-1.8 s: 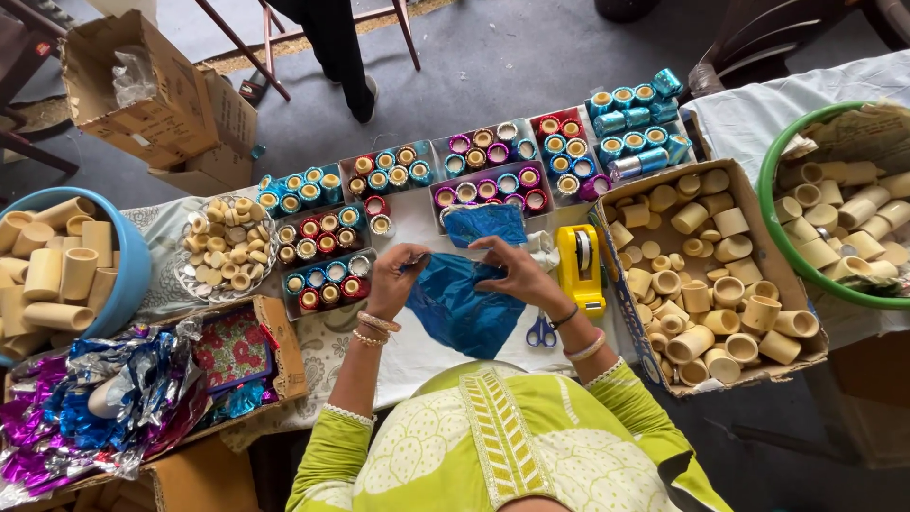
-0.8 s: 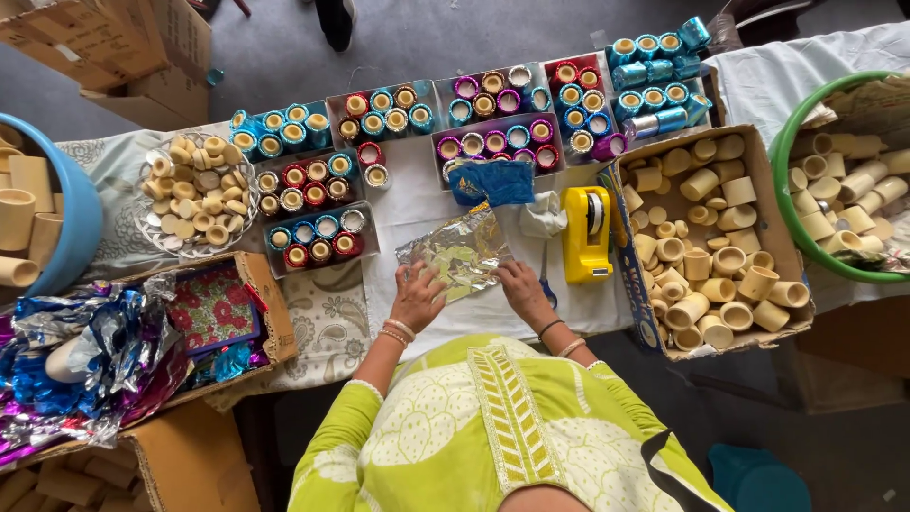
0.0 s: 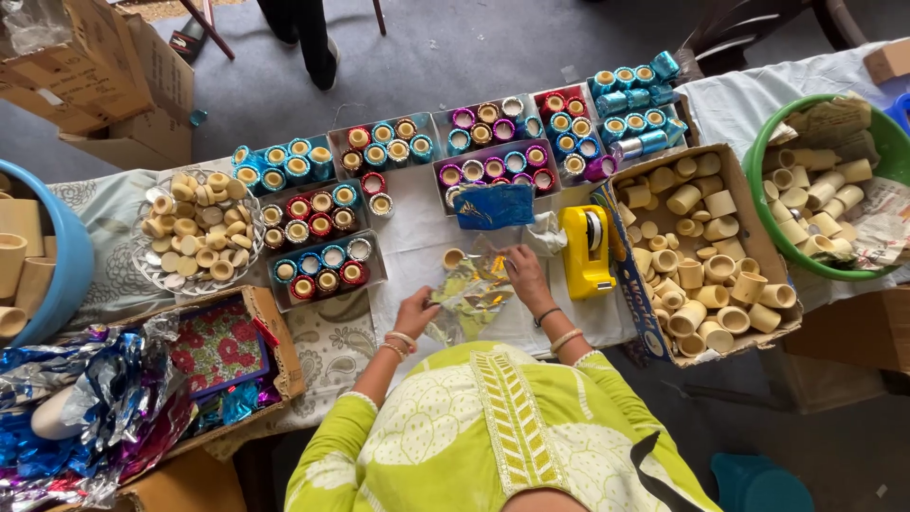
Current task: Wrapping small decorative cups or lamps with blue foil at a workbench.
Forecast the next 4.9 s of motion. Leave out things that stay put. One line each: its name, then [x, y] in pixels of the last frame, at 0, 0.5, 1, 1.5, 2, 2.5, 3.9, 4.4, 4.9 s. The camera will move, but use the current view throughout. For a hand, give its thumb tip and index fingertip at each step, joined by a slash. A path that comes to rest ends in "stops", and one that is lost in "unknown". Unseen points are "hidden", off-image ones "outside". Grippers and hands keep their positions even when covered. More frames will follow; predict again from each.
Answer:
blue foil sheet with silver back: [469, 294] [455, 286] [457, 289] [455, 302] [445, 298] [447, 295] [462, 294] [470, 305] [476, 294]
left hand: [441, 307]/[438, 295] [411, 287]/[408, 278] [428, 285]/[428, 272] [412, 282]/[427, 276] [412, 274]/[428, 267] [412, 267]/[424, 259] [454, 270]/[449, 250] [469, 283]/[465, 270] [479, 277]/[473, 259]
right hand: [506, 262]/[501, 252] [520, 285]/[523, 282] [480, 302]/[482, 299] [496, 287]/[485, 278] [477, 290]/[474, 274] [479, 277]/[473, 270] [478, 274]/[475, 270] [480, 275]/[478, 271] [485, 266]/[481, 261]

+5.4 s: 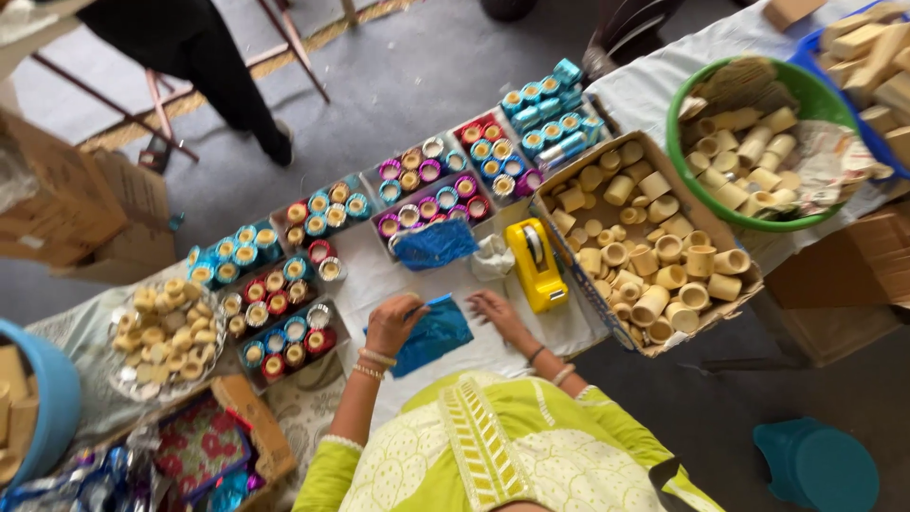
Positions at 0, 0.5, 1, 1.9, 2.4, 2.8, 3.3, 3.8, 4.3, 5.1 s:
blue foil sheet with silver back: [431, 333] [429, 328] [424, 335] [420, 345] [425, 352] [428, 352] [421, 348] [439, 332] [444, 342] [428, 345]
blue-handled scissors: [515, 327] [515, 327] [514, 338] [498, 347] [496, 347] [495, 346] [488, 347] [492, 345] [485, 346] [482, 344]
left hand: [427, 310]/[418, 308] [428, 317]/[420, 311] [420, 322]/[415, 312] [426, 337]/[419, 329] [429, 338]/[425, 331] [432, 341]/[429, 334] [440, 345]/[436, 339] [425, 355]/[429, 320] [432, 344]/[430, 337] [414, 339]/[400, 289]
right hand: [477, 301]/[469, 299] [520, 347]/[524, 336] [514, 351]/[513, 329] [519, 366]/[492, 350] [522, 356]/[491, 348] [518, 363]/[491, 351] [511, 364]/[489, 354] [513, 360]/[486, 351] [506, 365]/[485, 353] [506, 366]/[481, 352]

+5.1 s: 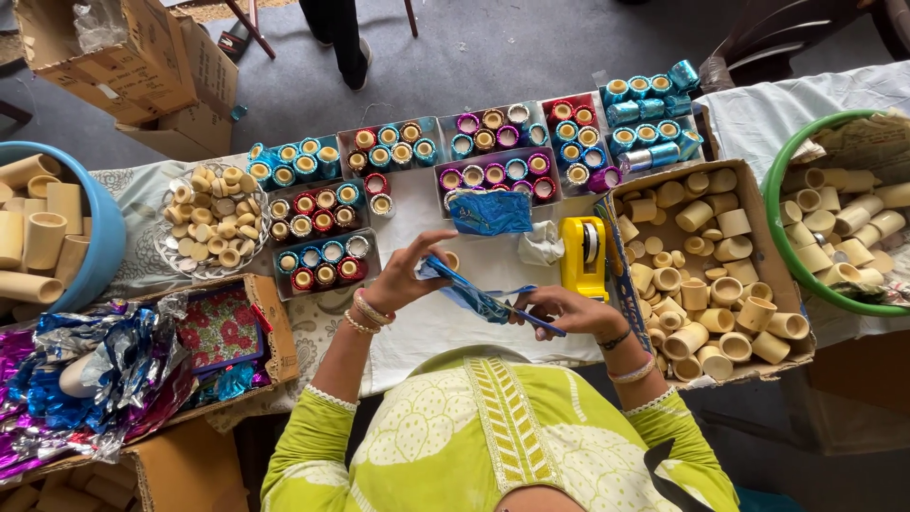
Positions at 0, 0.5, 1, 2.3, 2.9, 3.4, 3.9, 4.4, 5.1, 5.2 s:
blue foil sheet with silver back: [475, 296] [478, 307] [481, 307] [438, 307] [438, 307] [438, 307] [395, 294] [423, 300] [474, 299] [476, 304]
blue foil offcut: hidden hidden hidden [452, 278] [418, 286] [356, 265] [337, 307] [364, 332] [348, 339] [348, 339]
blue-handled scissors: [518, 313] [513, 307] [513, 304] [542, 308] [536, 320] [558, 318] stops
left hand: [453, 288]/[456, 235] [460, 286]/[461, 227] [474, 293]/[484, 235] [429, 277]/[423, 262] [392, 281]/[388, 276] [340, 265]/[336, 262] [316, 307]/[316, 299] [351, 300]/[349, 285] [455, 326]/[466, 300] [457, 328]/[469, 300]
right hand: [536, 341]/[512, 320] [537, 328]/[509, 308] [529, 336]/[509, 314] [525, 317]/[548, 277] [523, 307]/[529, 291] [472, 297]/[472, 287] [445, 283]/[452, 261] [462, 280]/[469, 277] [474, 273]/[478, 245] [461, 280]/[464, 246]

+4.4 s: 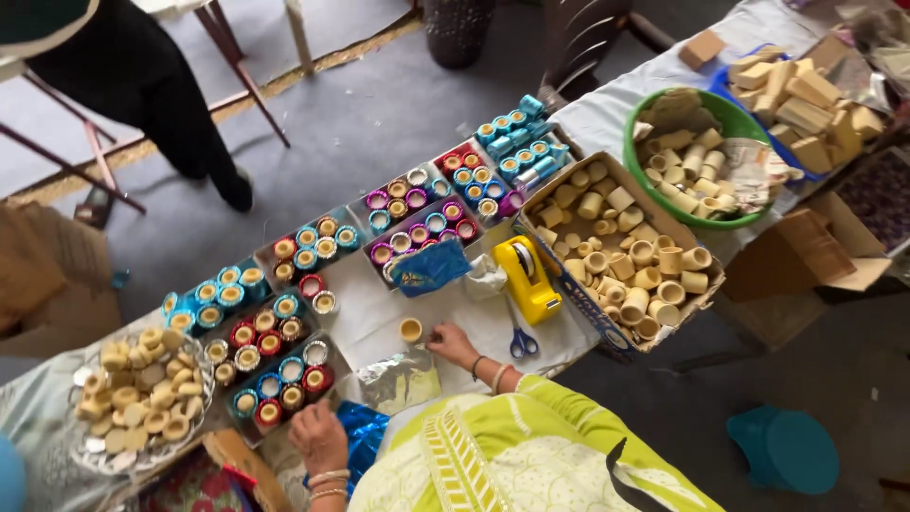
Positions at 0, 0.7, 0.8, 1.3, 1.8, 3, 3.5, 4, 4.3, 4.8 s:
blue foil sheet with silver back: [398, 381] [444, 358] [447, 363] [442, 358] [433, 354] [449, 366] [440, 364] [447, 360] stops
blue foil offcut: [361, 435] [345, 451] stops
small wooden cup: [411, 330] [411, 330] [411, 330] [425, 312] [451, 332] [448, 352] [436, 350] [446, 347] stops
left hand: [329, 414]/[321, 400] [439, 391]/[439, 361] [442, 393]/[441, 360] [443, 396]/[433, 360] [431, 397]/[423, 363] [439, 356]/[435, 352] [432, 359]/[414, 342] [434, 367]/[431, 354] stops
right hand: [427, 345]/[432, 339] [438, 330]/[431, 304] [429, 343]/[419, 310] [428, 325]/[426, 298] [444, 346]/[452, 320] [442, 336]/[443, 330] [447, 364]/[436, 352] [465, 359]/[464, 355] [459, 357]/[453, 339] [462, 378]/[460, 367]

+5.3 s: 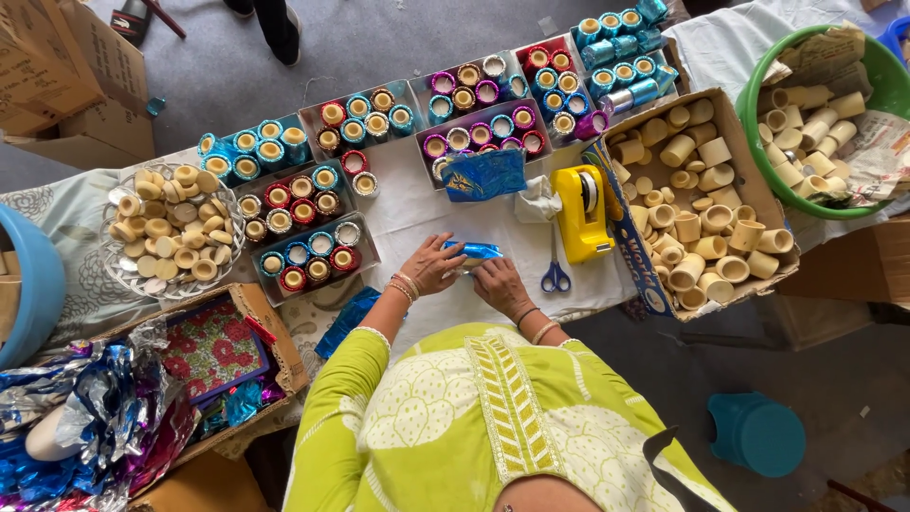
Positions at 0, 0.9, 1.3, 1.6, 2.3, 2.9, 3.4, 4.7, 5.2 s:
blue foil sheet with silver back: [473, 257] [473, 258] [473, 256] [470, 253] [468, 257] [474, 250] [477, 256] [487, 239] [486, 240]
small wooden cup: [475, 250] [475, 252] [473, 250] [470, 250] [468, 257] [474, 248] [477, 246] [483, 229] [484, 230]
left hand: [458, 274]/[464, 257] [459, 270]/[462, 259] [465, 284]/[460, 259] [459, 271]/[462, 258] [458, 261]/[457, 255] [464, 270]/[463, 256] [459, 266]/[462, 258] [466, 252]/[469, 240] [466, 254]/[471, 242]
right hand: [474, 280]/[475, 274] [482, 287]/[471, 276] [481, 281]/[471, 271] [478, 269]/[469, 260] [479, 250]/[474, 243] [487, 263]/[485, 259] [482, 266]/[485, 232] [627, 251]/[626, 246] [593, 236]/[599, 236]

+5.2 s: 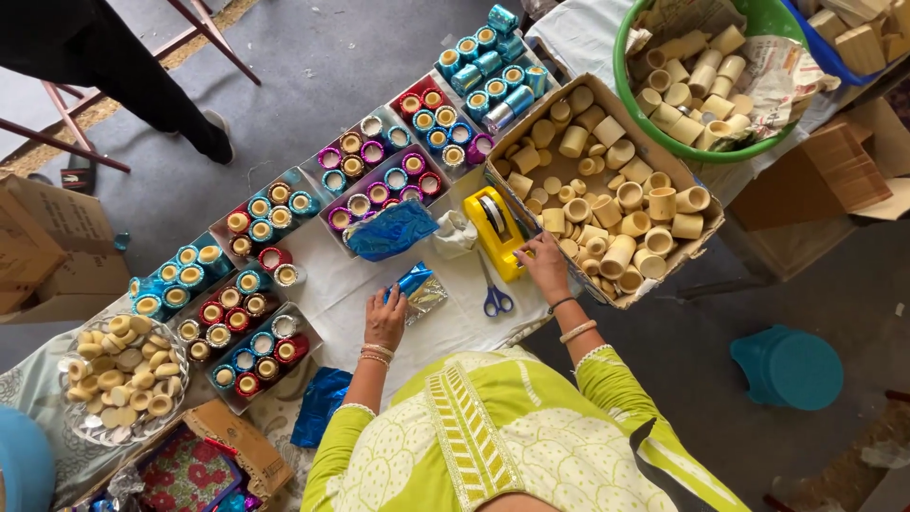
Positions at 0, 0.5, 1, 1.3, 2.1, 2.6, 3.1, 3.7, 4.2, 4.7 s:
right hand: [515, 253]/[522, 251] [522, 256]/[521, 252] [524, 271]/[529, 270] [522, 271]/[523, 272] [467, 299]/[469, 298] [409, 298]/[410, 297] [407, 298]/[417, 278] [421, 294]/[429, 283] [424, 318]/[416, 310] [413, 303]/[401, 296]

